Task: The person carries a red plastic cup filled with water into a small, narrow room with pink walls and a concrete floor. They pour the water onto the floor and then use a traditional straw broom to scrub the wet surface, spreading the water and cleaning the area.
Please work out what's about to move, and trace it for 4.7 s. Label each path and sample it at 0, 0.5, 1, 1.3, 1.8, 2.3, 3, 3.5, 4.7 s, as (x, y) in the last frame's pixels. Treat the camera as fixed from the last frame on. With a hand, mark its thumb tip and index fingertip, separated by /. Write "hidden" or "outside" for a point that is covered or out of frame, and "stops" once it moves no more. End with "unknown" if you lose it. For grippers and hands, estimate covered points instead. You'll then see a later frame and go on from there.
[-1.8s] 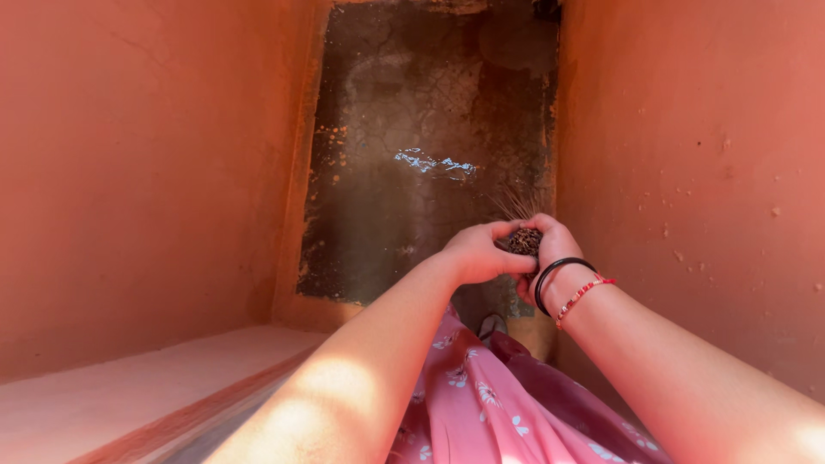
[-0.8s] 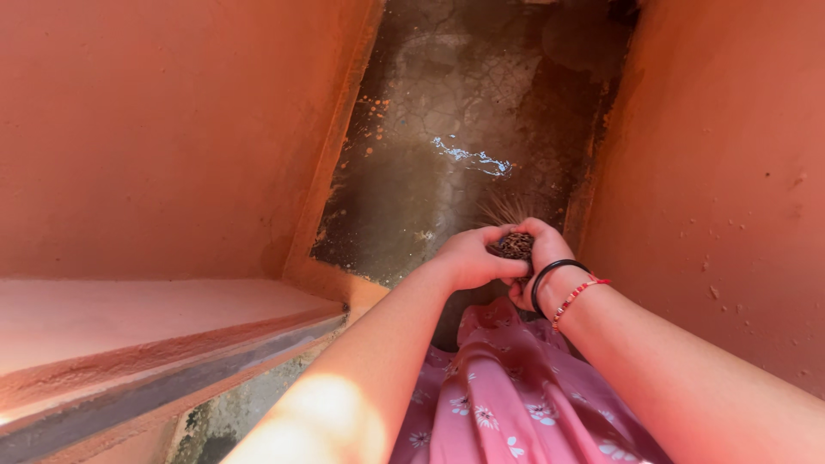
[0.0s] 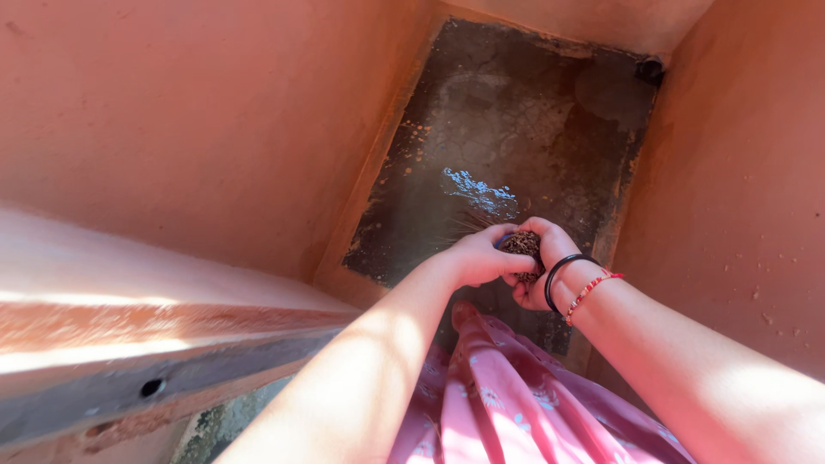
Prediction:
straw broom: (505, 236) (462, 253) (467, 244) (495, 222) (538, 189) (555, 152) (453, 171) (394, 178) (441, 144)
left hand: (530, 269)/(519, 232) (494, 272)/(480, 250) (499, 264)/(483, 243) (531, 241)/(513, 224) (580, 206)/(558, 191) (590, 167)/(566, 153) (498, 169)/(465, 164) (437, 176)/(410, 174) (476, 157)/(466, 142)
right hand: (518, 226)/(513, 244) (472, 233)/(471, 250) (477, 231)/(479, 247) (508, 211)/(510, 225) (554, 180)/(555, 193) (561, 144)/(563, 158) (464, 154)/(468, 165) (408, 164)/(414, 173) (458, 131)/(459, 142)

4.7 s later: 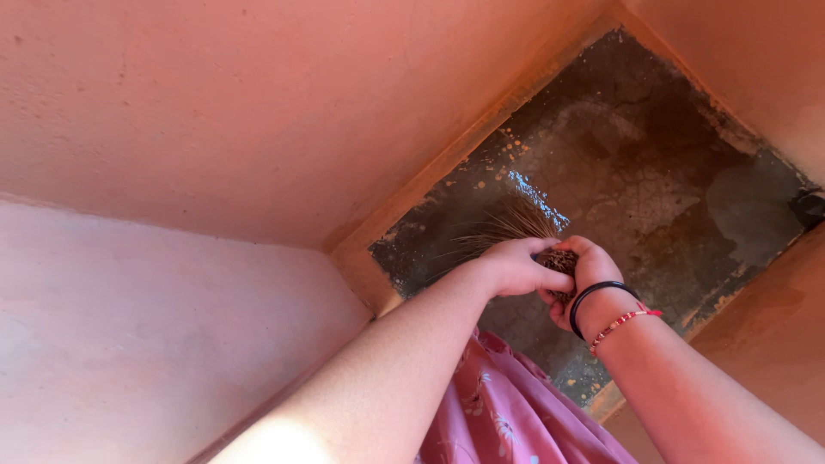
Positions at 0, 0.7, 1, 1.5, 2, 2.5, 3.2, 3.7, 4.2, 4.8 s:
straw broom: (532, 241) (478, 208) (420, 206) (406, 207) (457, 195) (513, 173) (577, 141) (574, 141) (513, 150) (497, 152)
left hand: (566, 290)/(561, 247) (518, 244)/(497, 202) (476, 225)/(445, 196) (458, 218)/(429, 196) (507, 218)/(470, 188) (560, 198)/(526, 173) (620, 172)/(582, 148) (616, 172)/(582, 146) (556, 179)/(529, 152) (539, 184)/(518, 160)
right hand: (562, 241)/(555, 254) (500, 191)/(499, 208) (443, 187)/(446, 201) (421, 191)/(426, 197) (474, 184)/(475, 196) (531, 161)/(531, 174) (591, 132)/(593, 148) (590, 131)/(589, 148) (530, 137)/(533, 154) (513, 146)/(513, 161)

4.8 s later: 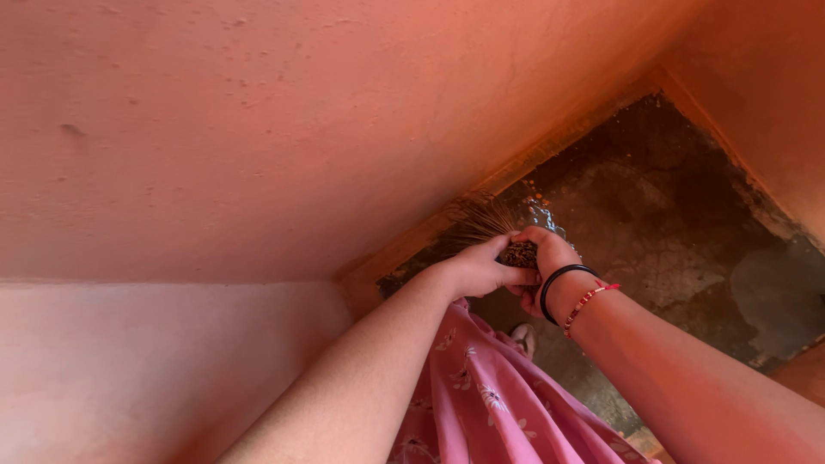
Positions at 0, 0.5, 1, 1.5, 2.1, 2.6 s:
straw broom: (503, 237) (554, 247) (614, 255) (647, 264) (569, 259) (507, 256)
left hand: (539, 280)/(525, 243) (592, 287)/(577, 252) (650, 302)/(632, 263) (675, 311)/(653, 271) (588, 299)/(573, 262) (528, 299)/(522, 255)
right hand: (520, 235)/(517, 248) (579, 243)/(573, 258) (638, 256)/(631, 274) (667, 260)/(657, 277) (577, 250)/(569, 264) (520, 252)/(516, 268)

